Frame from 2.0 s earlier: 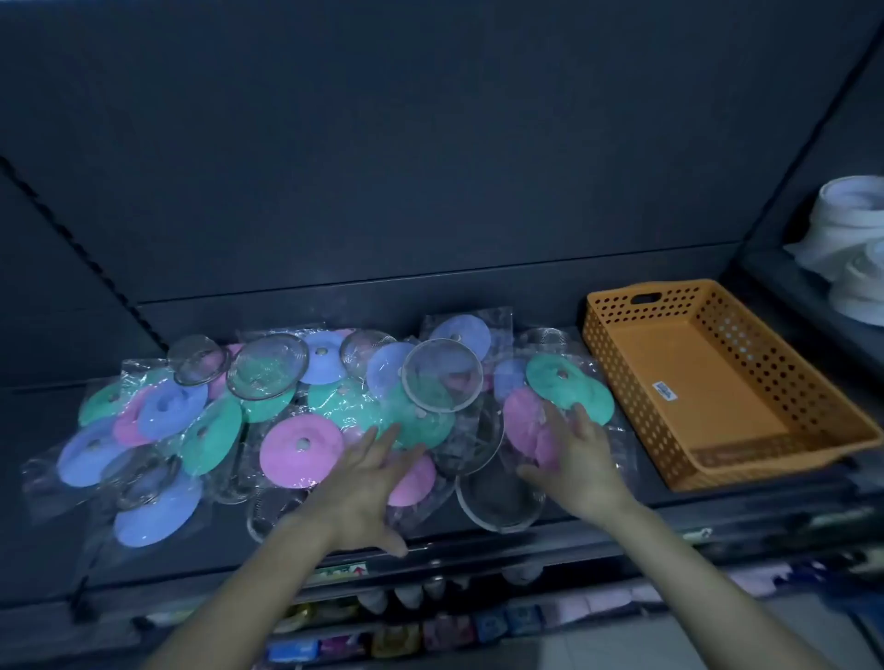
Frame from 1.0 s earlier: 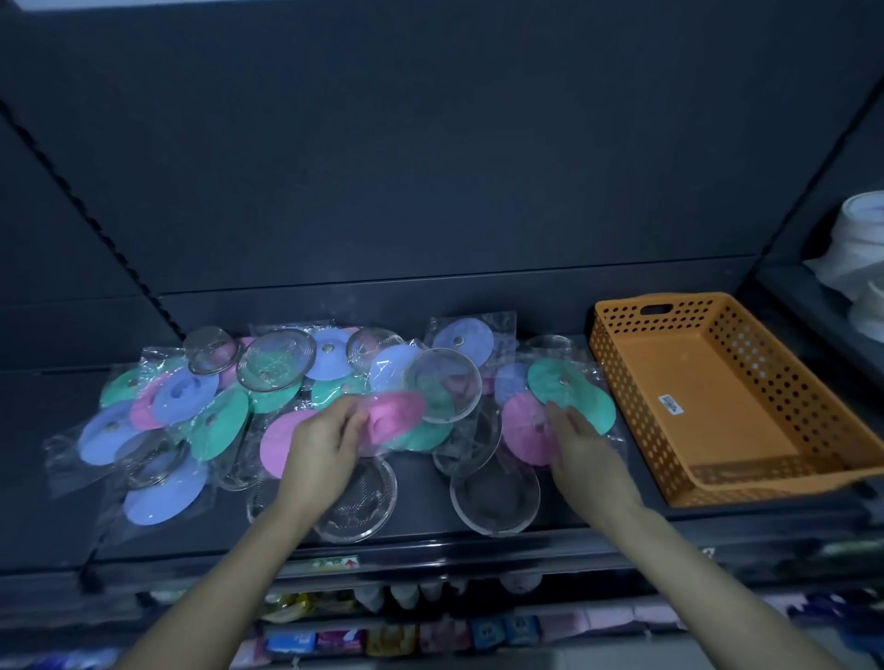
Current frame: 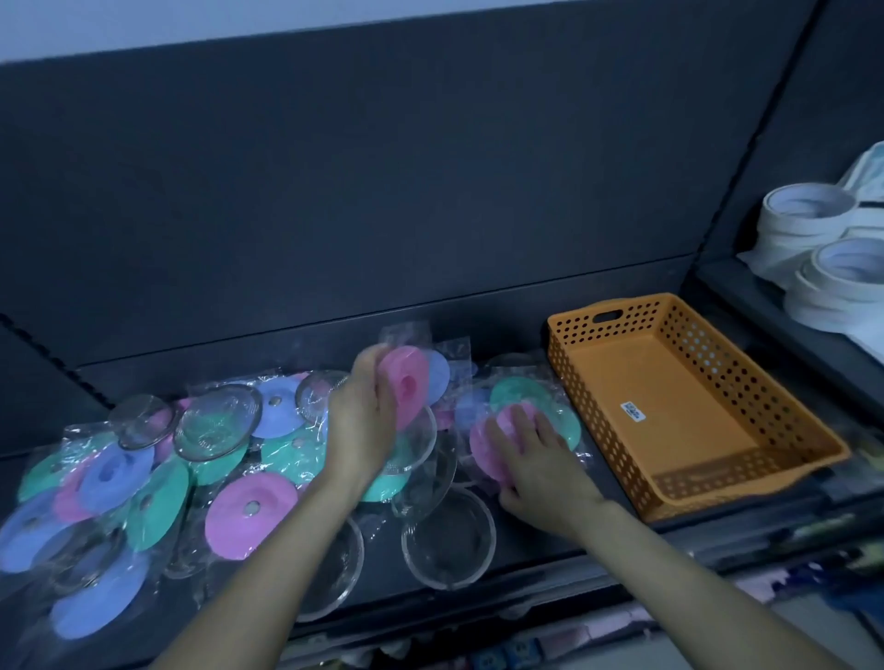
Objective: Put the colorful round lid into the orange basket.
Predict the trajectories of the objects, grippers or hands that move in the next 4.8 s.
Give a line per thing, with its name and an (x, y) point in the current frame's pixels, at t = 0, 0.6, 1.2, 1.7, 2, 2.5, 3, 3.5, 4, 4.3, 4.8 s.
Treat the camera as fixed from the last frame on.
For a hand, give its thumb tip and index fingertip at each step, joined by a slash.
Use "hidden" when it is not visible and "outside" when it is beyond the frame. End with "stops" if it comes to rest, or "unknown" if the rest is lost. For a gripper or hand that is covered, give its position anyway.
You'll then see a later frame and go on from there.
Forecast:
pink round lid in wrapper: (403, 384) (420, 362) (415, 322) (473, 255) (568, 267) (568, 313) (569, 350) (576, 347) stops
pair of pink wrapped lids: (497, 439) (526, 412) (551, 368) (580, 293) (644, 282) (643, 335) (621, 353) (653, 384) stops
bunch of blue wrapped lids: (434, 376) (434, 359) (435, 340) (523, 285) (608, 278) (620, 341) (600, 341) (618, 380) stops
pair of green wrapped lids: (539, 407) (539, 407) (539, 407) (539, 407) (539, 407) (539, 407) (539, 407) (515, 405) (515, 410) (518, 418) (513, 426)
blue round lid in wrapper: (471, 407) (471, 407) (471, 407) (471, 407) (471, 407) (471, 407) (471, 407) (498, 430) (475, 380) (470, 383) (438, 380)
left hand: (375, 367)/(384, 342) (470, 417)/(451, 344) (404, 340)/(408, 329) (477, 275)/(481, 286) (590, 268)/(591, 281) (614, 325)/(619, 329) (545, 329)/(528, 317) (500, 466)/(491, 390) (466, 374)/(463, 382) (450, 373)/(458, 370) (460, 415)/(439, 378)
right hand: (503, 483)/(487, 416) (545, 426)/(542, 377) (561, 381)/(553, 356) (596, 313)/(589, 271) (649, 296)/(655, 258) (648, 347)/(650, 324) (601, 365)/(614, 358) (541, 406)/(518, 362) (530, 407)/(522, 361) (511, 397)/(494, 354) (521, 462)/(507, 399)

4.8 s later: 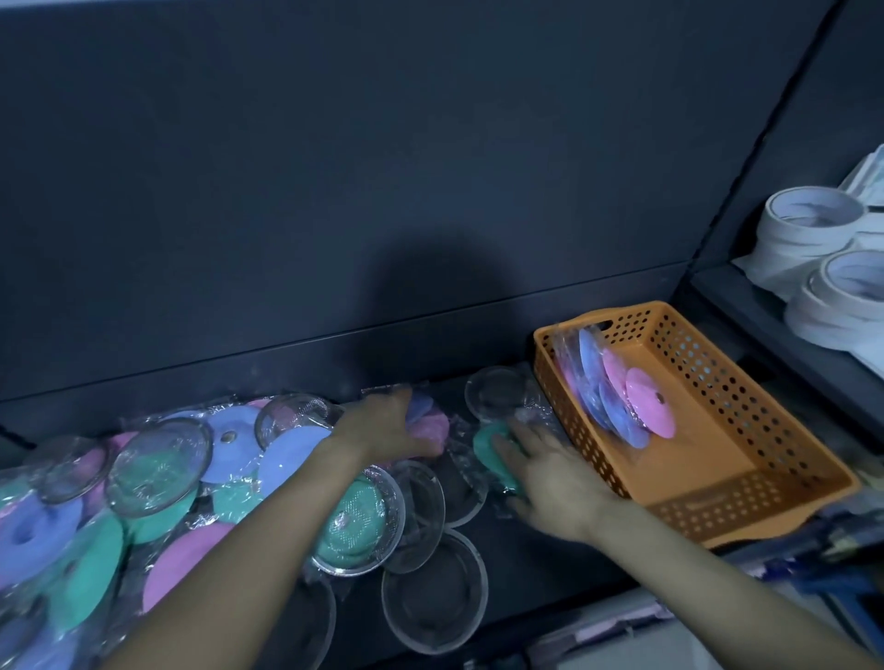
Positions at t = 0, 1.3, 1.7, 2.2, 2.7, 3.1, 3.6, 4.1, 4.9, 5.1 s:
pair of green wrapped lids: (500, 453) (563, 333) (680, 314) (677, 338) (653, 359) (675, 378) stops
blue round lid in wrapper: (417, 406) (432, 307) (608, 302) (639, 335) hidden hidden hidden hidden hidden hidden
pink round lid in wrapper: (427, 432) (461, 331) (627, 310) (646, 351) (630, 350) (638, 354) stops
pink round lid in wrapper: (184, 566) (184, 566) (184, 566) (184, 566) (184, 566) (184, 566) (184, 566) (232, 573) (212, 471) (211, 448)
round metal mesh strainer: (355, 519) (355, 519) (355, 519) (355, 519) (355, 519) (355, 519) (355, 519) (351, 514) (474, 492) (470, 524)
green round lid in wrapper: (351, 519) (351, 519) (351, 519) (351, 519) (351, 519) (351, 519) (351, 519) (351, 519) (351, 519) (370, 525)
left hand: (442, 448)/(418, 401) (471, 324)/(453, 300) (650, 322)/(620, 311) (666, 342)/(656, 352) (626, 346)/(604, 322) (540, 381)/(529, 346) (290, 485)/(287, 439) (215, 617)/(235, 497) (164, 497)/(176, 470) (156, 455)/(177, 444)
right hand: (510, 497)/(493, 425) (588, 348)/(586, 286) (680, 332)/(697, 278) (684, 358)/(682, 319) (656, 380)/(644, 331) (599, 390)/(573, 346) (399, 492)/(373, 467) (347, 561)/(333, 501) (439, 480)/(437, 454) (360, 521)/(379, 456)

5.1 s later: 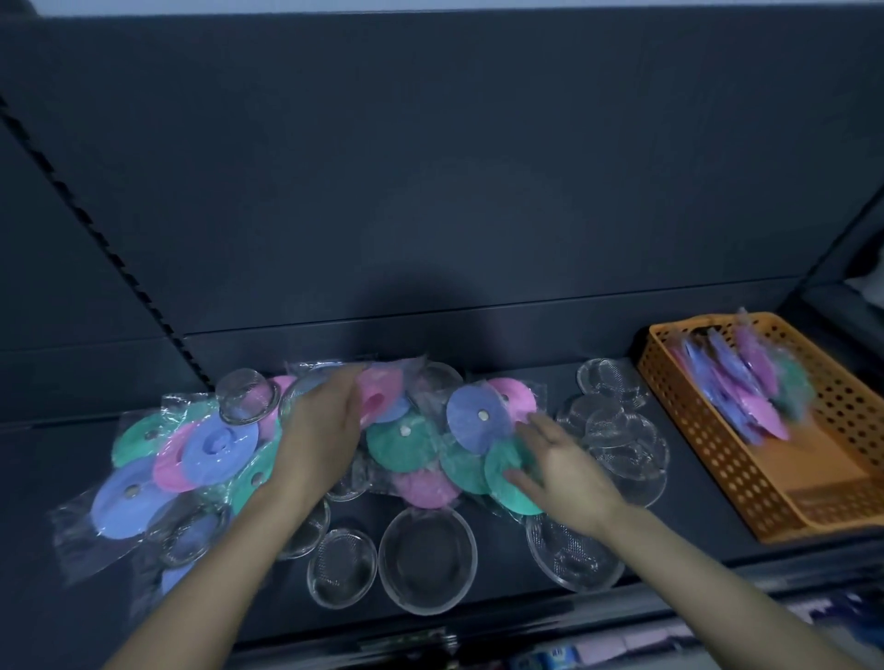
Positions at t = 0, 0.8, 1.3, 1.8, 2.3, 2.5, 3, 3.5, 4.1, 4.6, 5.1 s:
orange perforated basket: (776, 421) (776, 421) (776, 421) (776, 421) (776, 421) (776, 421) (776, 421) (776, 421) (776, 421) (776, 421) (762, 434)
pink round lid in wrapper: (378, 391) (489, 441) (485, 393) (415, 369) (404, 373) (405, 371) (425, 369) (522, 363) (757, 379) hidden hidden
green round lid in wrapper: (514, 475) (571, 440) (601, 397) (516, 367) (494, 390) (503, 376) (536, 351) (619, 375) (849, 400) (799, 446) (702, 477)
blue and green wrapped lids: (478, 417) (507, 425) (503, 396) (446, 363) (435, 365) (435, 366) (457, 368) (556, 364) (785, 390) (778, 438) (659, 467)
pink round lid in wrapper: (512, 401) (512, 401) (512, 401) (512, 401) (489, 399) (494, 389) (503, 353) (593, 358) (828, 390) (798, 447) (696, 465)
left hand: (360, 384)/(365, 380) (482, 512)/(496, 404) (464, 410)/(486, 364) (432, 386)/(440, 345) (420, 391)/(429, 353) (420, 391)/(429, 347) (440, 390)/(446, 347) (555, 401)/(559, 360) (816, 405)/(831, 393) (830, 442)/(795, 433) (784, 423)/(731, 381)
right hand: (503, 471)/(513, 420) (573, 445)/(567, 450) (603, 406)/(596, 410) (524, 382)/(517, 378) (496, 438)/(494, 375) (506, 403)/(504, 365) (524, 361)/(529, 373) (603, 381)/(609, 341) (853, 405)/(859, 376) (826, 459)/(828, 442) (846, 406)/(852, 407)

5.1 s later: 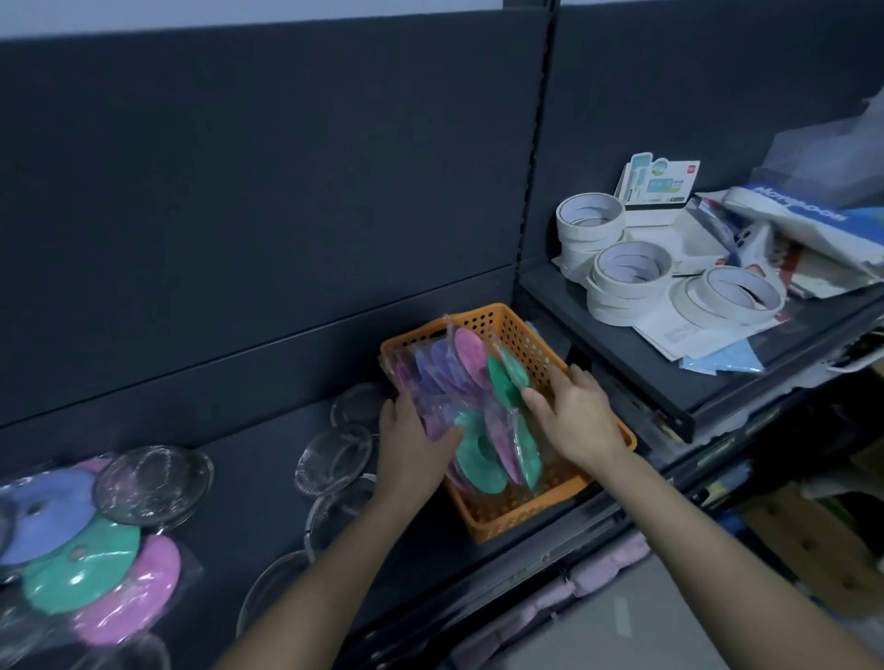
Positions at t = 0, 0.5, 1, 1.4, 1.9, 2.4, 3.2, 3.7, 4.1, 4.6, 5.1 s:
orange perforated basket: (504, 421) (468, 436) (408, 463) (392, 466) stops
two green wrapped lids: outside outside outside outside outside outside outside outside outside outside (12, 472)
green and blue wrapped lids: (80, 564) (80, 564) (80, 564) (80, 564) (80, 564) (64, 558) (79, 509) (51, 508) (60, 503) (77, 506) (258, 459)
left hand: (466, 425)/(431, 390) (404, 453)/(400, 436) (327, 485)/(315, 459) (119, 560)/(130, 535) outside outside outside outside outside outside (59, 440)/(65, 423)
right hand: (525, 389)/(546, 383) (482, 422)/(505, 395) (413, 455)/(440, 429) (248, 508)/(244, 470) (56, 619)/(56, 569) (77, 602)/(46, 516) (63, 543)/(55, 515) (50, 514)/(58, 512) (54, 506)/(54, 502) (63, 513)/(70, 497) (244, 466)/(236, 448)

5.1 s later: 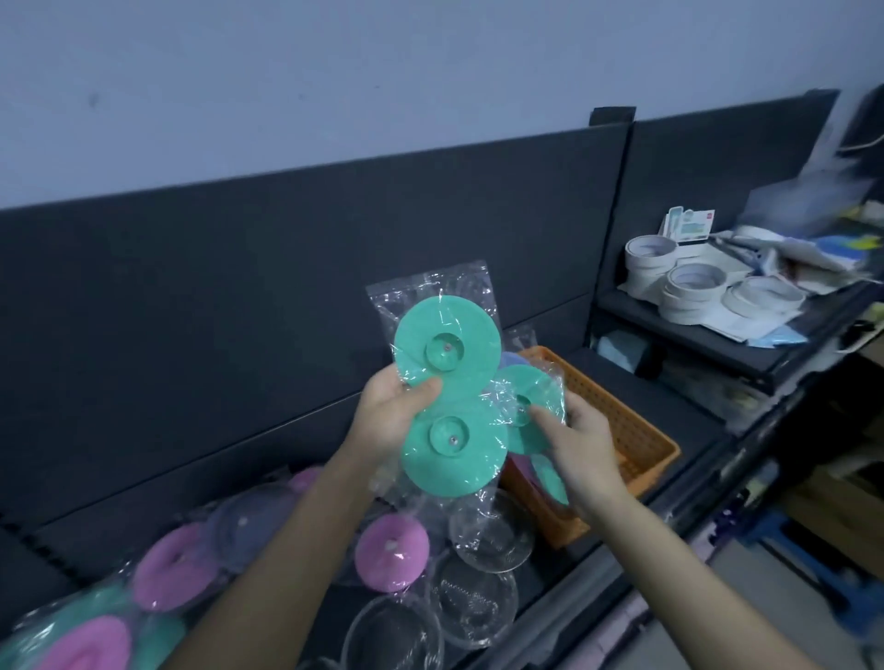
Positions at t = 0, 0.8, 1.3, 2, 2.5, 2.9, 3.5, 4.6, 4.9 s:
two green wrapped lids: (449, 394) (557, 398) (567, 411) (573, 440) stops
green and blue wrapped lids: (528, 406) (634, 391) (591, 408) (595, 415) (595, 415) hidden hidden hidden hidden
pink round lid in wrapper: (391, 551) (391, 551) (391, 551) (391, 551) (381, 554) (335, 555) (252, 557) (317, 557) (249, 604)
small metal mesh strainer: (132, 565) (132, 565) (132, 565) (132, 565) (132, 565) (132, 565) outside (291, 591) hidden
left hand: (442, 385)/(450, 371) (535, 395)/(542, 384) (551, 401)/(536, 377) (437, 452)/(441, 424) (286, 554)/(291, 530) (174, 629)/(187, 599) outside (282, 643)/(244, 565) outside/(142, 668)
right hand: (531, 405)/(522, 395) (645, 392)/(640, 386) (572, 437)/(578, 399) (487, 458)/(480, 448) (375, 568)/(385, 545) (383, 544)/(365, 536) (265, 578)/(241, 567) (332, 575)/(278, 544) (282, 624)/(231, 609)

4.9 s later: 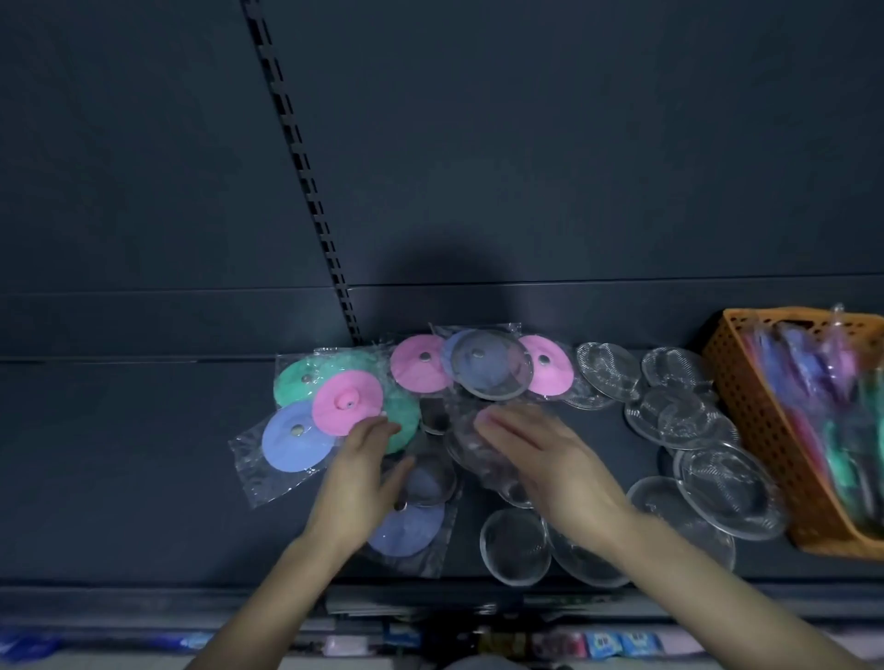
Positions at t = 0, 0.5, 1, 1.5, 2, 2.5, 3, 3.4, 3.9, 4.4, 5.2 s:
pink round lid in wrapper: (492, 423) (503, 425) (471, 385) (411, 364) (411, 359) (433, 319) (517, 314) (676, 306) outside outside outside
blue round lid in wrapper: (406, 521) (401, 512) (321, 430) (321, 436) (328, 402) (346, 377) (456, 348) (630, 326) outside outside outside
blue and pink wrapped lids: (322, 420) (322, 420) (322, 420) (301, 416) (318, 386) (337, 341) (443, 304) (610, 274) outside (883, 321) (859, 323)
pink round lid in wrapper: (421, 363) (421, 363) (421, 363) (421, 363) (411, 358) (412, 319) (494, 297) (647, 265) outside outside hidden
left hand: (413, 459)/(398, 422) (387, 508)/(366, 463) (317, 403)/(284, 411) (296, 433)/(282, 434) (307, 400)/(300, 397) (335, 368)/(330, 359) (430, 334)/(422, 334) (597, 307)/(602, 295) outside outside/(856, 318) (847, 324)/(790, 286)
right hand: (522, 455)/(484, 419) (525, 469)/(485, 444) (511, 428)/(463, 379) (417, 376)/(405, 352) (414, 388)/(418, 349) (440, 329)/(425, 296) (499, 321)/(507, 275) (662, 310)/(679, 266) outside outside outside

